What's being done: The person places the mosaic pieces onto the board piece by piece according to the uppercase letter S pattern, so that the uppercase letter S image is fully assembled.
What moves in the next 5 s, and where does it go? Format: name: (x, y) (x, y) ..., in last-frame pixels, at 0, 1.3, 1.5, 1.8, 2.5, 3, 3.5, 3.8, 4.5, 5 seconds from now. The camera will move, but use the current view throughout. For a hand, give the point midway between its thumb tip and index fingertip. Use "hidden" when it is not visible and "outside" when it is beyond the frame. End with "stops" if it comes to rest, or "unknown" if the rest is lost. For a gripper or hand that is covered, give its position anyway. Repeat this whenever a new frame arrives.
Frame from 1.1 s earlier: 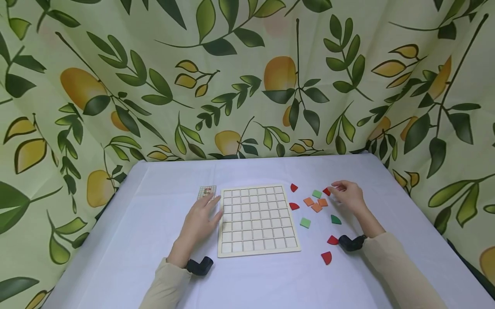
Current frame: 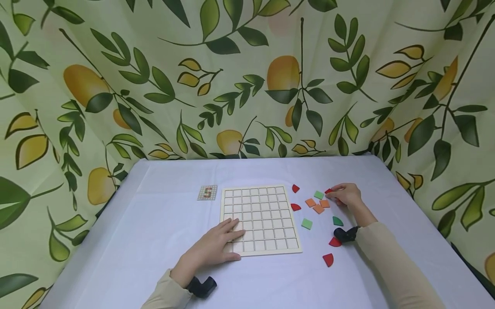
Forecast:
red quarter-circle tile: (328, 191) (324, 189) (322, 189) (317, 190) (307, 192) (300, 193) (295, 193) (291, 194) (278, 196) (271, 197)
right hand: (335, 194) (330, 192) (328, 192) (322, 192) (312, 195) (305, 194) (299, 194) (294, 196) (281, 198) (275, 200)

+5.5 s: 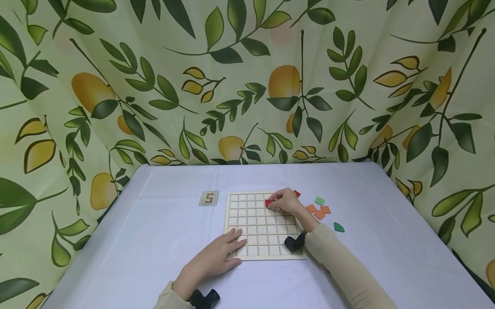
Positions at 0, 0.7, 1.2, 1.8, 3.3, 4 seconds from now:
right hand: (271, 205) (270, 205) (271, 206) (284, 205) (319, 211) (330, 209)

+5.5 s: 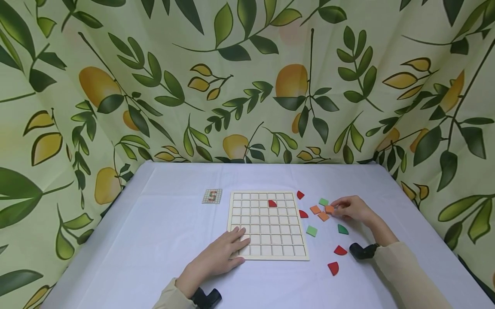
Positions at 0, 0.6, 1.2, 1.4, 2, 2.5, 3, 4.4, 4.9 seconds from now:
orange square tile: (329, 209) (322, 207) (314, 207) (312, 207) (304, 206) (297, 204) (292, 203) (273, 202) (267, 200)
right hand: (337, 211) (329, 209) (319, 209) (317, 209) (309, 209) (303, 206) (297, 206) (277, 204) (271, 202)

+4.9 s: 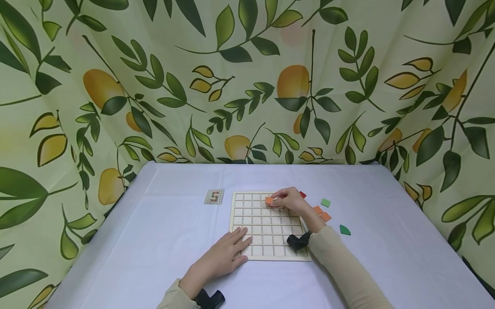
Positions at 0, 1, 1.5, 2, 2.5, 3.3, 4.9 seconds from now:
right hand: (273, 202) (270, 205) (270, 205) (272, 203) (280, 200) (298, 196) (306, 197)

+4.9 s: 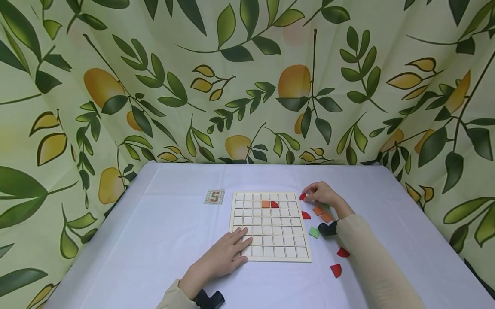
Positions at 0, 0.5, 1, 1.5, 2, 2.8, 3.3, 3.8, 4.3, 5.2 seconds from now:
red quarter-circle tile: (302, 197) (303, 197) (302, 196) (297, 197) (294, 198) (284, 198) (277, 199) (271, 200) (264, 200) (259, 202)
right hand: (307, 198) (308, 198) (308, 197) (303, 199) (299, 200) (289, 201) (282, 202) (275, 203) (268, 203) (263, 204)

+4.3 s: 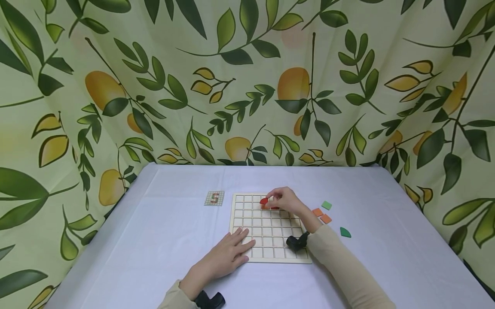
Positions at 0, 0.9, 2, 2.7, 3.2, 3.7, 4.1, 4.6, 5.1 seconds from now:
right hand: (268, 204) (262, 205) (261, 207) (273, 209) (289, 214) (302, 225) (310, 228) (316, 235) (319, 237)

